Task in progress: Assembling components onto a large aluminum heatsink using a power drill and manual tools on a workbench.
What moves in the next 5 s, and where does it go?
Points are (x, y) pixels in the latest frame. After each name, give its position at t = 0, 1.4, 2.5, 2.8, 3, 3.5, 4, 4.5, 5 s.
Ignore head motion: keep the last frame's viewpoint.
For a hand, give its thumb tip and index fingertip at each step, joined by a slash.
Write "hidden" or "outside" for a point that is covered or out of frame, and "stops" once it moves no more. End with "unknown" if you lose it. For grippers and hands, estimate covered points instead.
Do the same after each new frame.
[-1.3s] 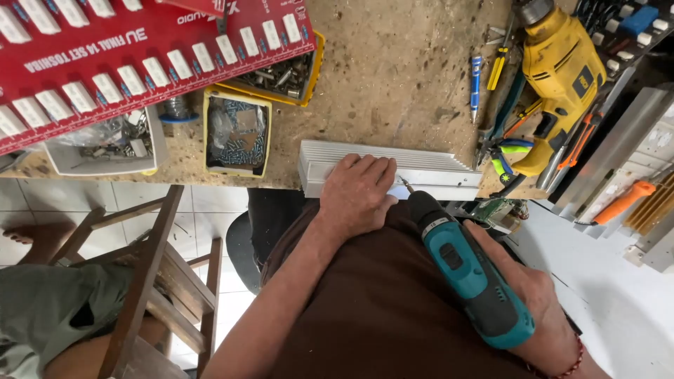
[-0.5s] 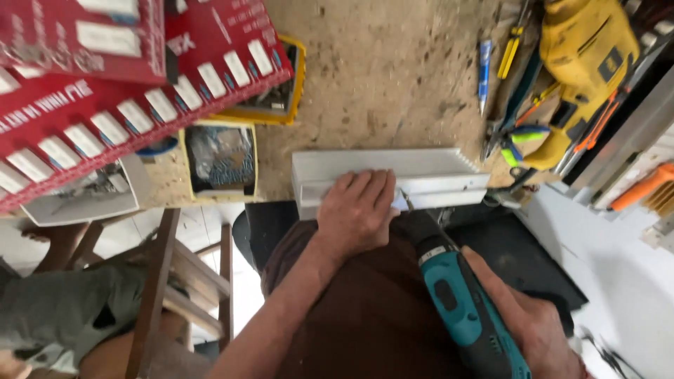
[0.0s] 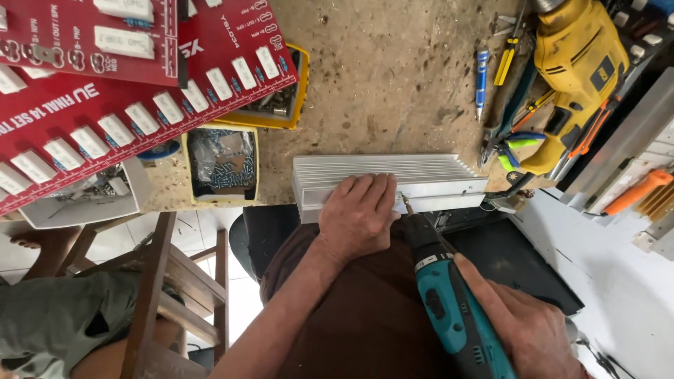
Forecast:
teal cordless drill: (457, 316) (460, 309) (456, 119) (361, 15) (359, 20) (370, 43) stops
finned aluminum heatsink: (390, 185) (388, 184) (386, 190) (388, 195) (392, 195) (413, 195) (403, 192) (394, 190) (400, 197)
small blue screwdriver: (481, 82) (481, 82) (481, 82) (481, 82) (481, 82) (494, 70) (465, 209) (464, 203) (437, 221)
right hand: (456, 330)/(462, 253) (470, 323)/(468, 254) (440, 147)/(495, 66) (354, 37)/outside (365, 66)/outside (491, 69)/(496, 70) (468, 213)/(495, 202) (473, 207)/(493, 196) (464, 241)/(471, 251)

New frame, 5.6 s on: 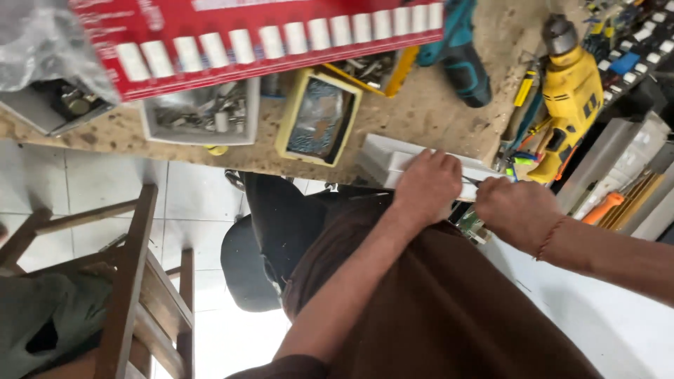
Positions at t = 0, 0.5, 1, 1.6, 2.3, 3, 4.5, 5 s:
finned aluminum heatsink: (430, 171) (432, 168) (430, 172) (426, 169) (430, 170) (412, 173) (448, 167) (448, 167)
small blue screwdriver: (476, 183) (489, 190) (477, 186) (484, 186) (475, 184) (476, 182) (491, 170) hidden
left hand: (447, 178)/(450, 169) (446, 179)/(448, 167) (437, 184)/(444, 179) (444, 183)/(448, 163) (444, 182)/(447, 167) (357, 178)/(350, 181) (432, 231)/(437, 224) (523, 179)/(514, 179)
right hand: (505, 200)/(499, 193) (480, 180)/(470, 200) (509, 196)/(505, 206) (488, 189)/(496, 211) (495, 202)/(497, 204) (498, 194)/(495, 195) (474, 124)/(488, 145) (521, 154)/(526, 152)

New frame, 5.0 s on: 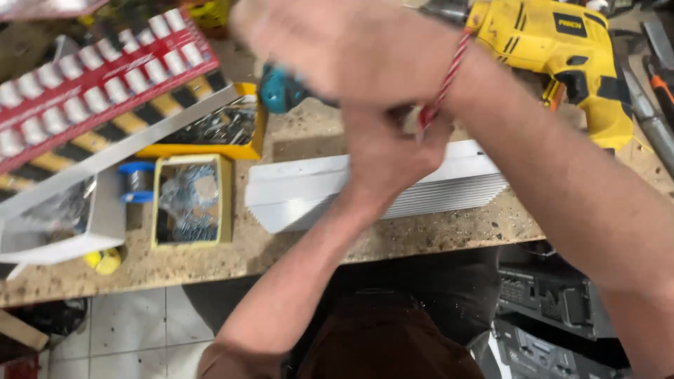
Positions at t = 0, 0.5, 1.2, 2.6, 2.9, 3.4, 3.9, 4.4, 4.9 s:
finned aluminum heatsink: (379, 189) (379, 189) (379, 189) (391, 197) (402, 190) (409, 213) (400, 194) (392, 195) (394, 193)
small blue screwdriver: hidden hidden hidden (381, 183) (387, 181) (405, 223) (412, 256) (410, 246) (395, 236)
left hand: (439, 108)/(423, 116) (415, 114)/(411, 113) (410, 85)/(407, 106) (405, 242)/(384, 185) (406, 227)/(372, 190) (425, 250)/(383, 223) (464, 248)/(437, 240) (441, 236)/(427, 224) (414, 241)/(426, 238)
right hand: (258, 38)/(245, 26) (255, 61)/(298, 63) (287, 62)/(329, 62) (423, 205)/(423, 159) (485, 228)/(508, 200) (401, 189)/(399, 178) (374, 204)/(370, 194) (368, 215)/(378, 202) (378, 181)/(390, 178)

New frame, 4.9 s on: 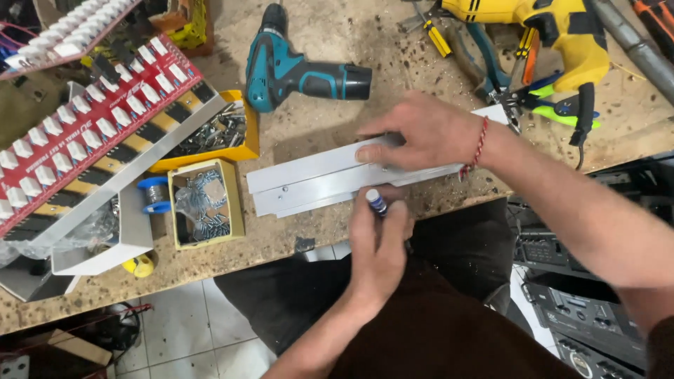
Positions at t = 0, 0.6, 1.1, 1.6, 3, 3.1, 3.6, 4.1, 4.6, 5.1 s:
finned aluminum heatsink: (374, 165) (381, 160) (381, 160) (381, 160) (380, 212) (384, 213) (402, 198) (402, 205) (399, 198) (400, 199)
small blue screwdriver: (377, 203) (344, 111) (361, 115) hidden (427, 279) (428, 281) (420, 261) (417, 257) (415, 262) (415, 273)
left hand: (395, 205)/(406, 200) (369, 104)/(366, 137) (400, 108)/(393, 145) (388, 141)/(402, 117) (357, 217)/(357, 208) (368, 226)/(366, 206) (405, 239)/(389, 198) (442, 186)/(436, 132) (442, 184)/(433, 125) (406, 253)/(422, 246)
right hand: (354, 156)/(369, 153) (372, 97)/(365, 108) (371, 111)/(358, 106) (313, 132)/(351, 152) (434, 291)/(444, 270) (424, 294)/(440, 270) (424, 274)/(426, 255) (416, 265)/(426, 251) (418, 262)/(396, 262) (417, 274)/(411, 266)

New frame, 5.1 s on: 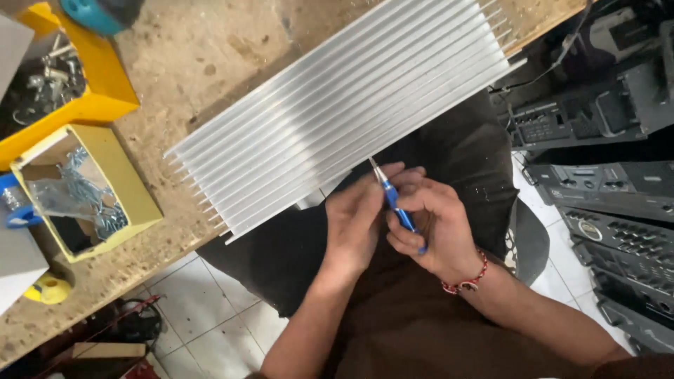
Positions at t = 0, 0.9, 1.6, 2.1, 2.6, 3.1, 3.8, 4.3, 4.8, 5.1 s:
small blue screwdriver: (396, 204) hidden (400, 193) (395, 182) (394, 182) (407, 193) (390, 180) (395, 184) (401, 192) (391, 187)
left hand: (377, 183)/(397, 168) (382, 161)/(397, 169) (377, 156)/(397, 160) (387, 170)/(413, 176) (386, 168)/(408, 174) (393, 162)/(414, 178) (378, 163)/(401, 180) (385, 158)/(410, 185) (385, 167)/(418, 183) (377, 173)/(419, 193)
right hand: (400, 205)/(391, 197) (399, 203)/(402, 229) (407, 206)/(409, 186) (403, 193)/(414, 176) (406, 203)/(411, 182) (404, 184)/(408, 222) (397, 197)/(416, 174) (400, 194)/(412, 228) (404, 206)/(414, 197) (397, 194)/(410, 184)

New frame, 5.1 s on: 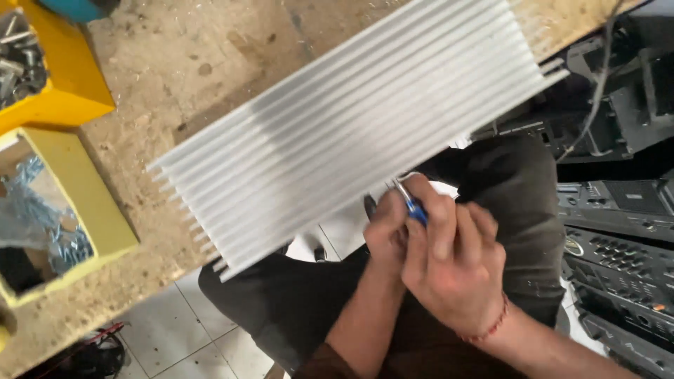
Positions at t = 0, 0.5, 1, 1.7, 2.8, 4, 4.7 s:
small blue screwdriver: (416, 210) (395, 188) (424, 217) hidden (399, 204) (389, 196) hidden
left hand: (404, 194)/(450, 216) (420, 177)/(461, 211) (402, 188)/(428, 212) (386, 169)/(403, 204) (380, 187)/(408, 223) (376, 190)/(398, 224) (393, 180)/(427, 204)
right hand: (420, 217)/(435, 205) (425, 222)/(404, 224) (436, 236)/(448, 235) (427, 238)/(427, 229) (406, 219)/(411, 205) (411, 226)/(415, 205) (421, 211)/(425, 233)

